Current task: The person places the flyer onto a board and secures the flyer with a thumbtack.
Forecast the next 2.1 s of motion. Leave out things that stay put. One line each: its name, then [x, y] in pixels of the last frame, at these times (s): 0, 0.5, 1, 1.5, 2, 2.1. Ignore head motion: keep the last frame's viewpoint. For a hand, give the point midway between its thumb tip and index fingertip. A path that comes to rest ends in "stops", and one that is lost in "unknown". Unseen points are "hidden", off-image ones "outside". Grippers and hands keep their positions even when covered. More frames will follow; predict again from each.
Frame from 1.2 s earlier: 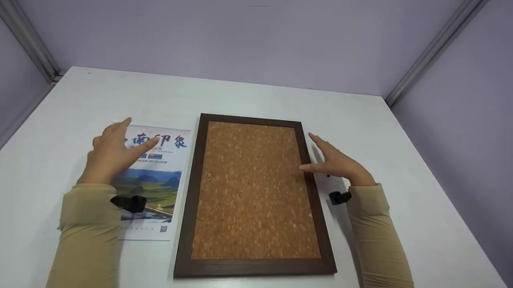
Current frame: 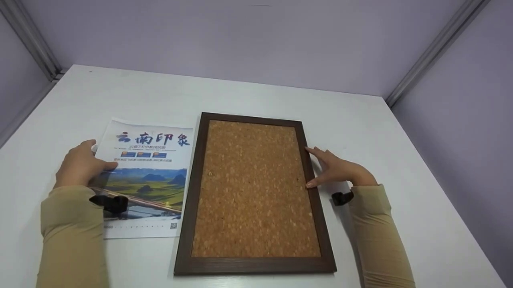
colorful travel flyer: [139, 178] [137, 172] [127, 163] [140, 159] [145, 159] [147, 159]
left hand: [106, 153] [99, 146] [84, 138] [102, 131] stops

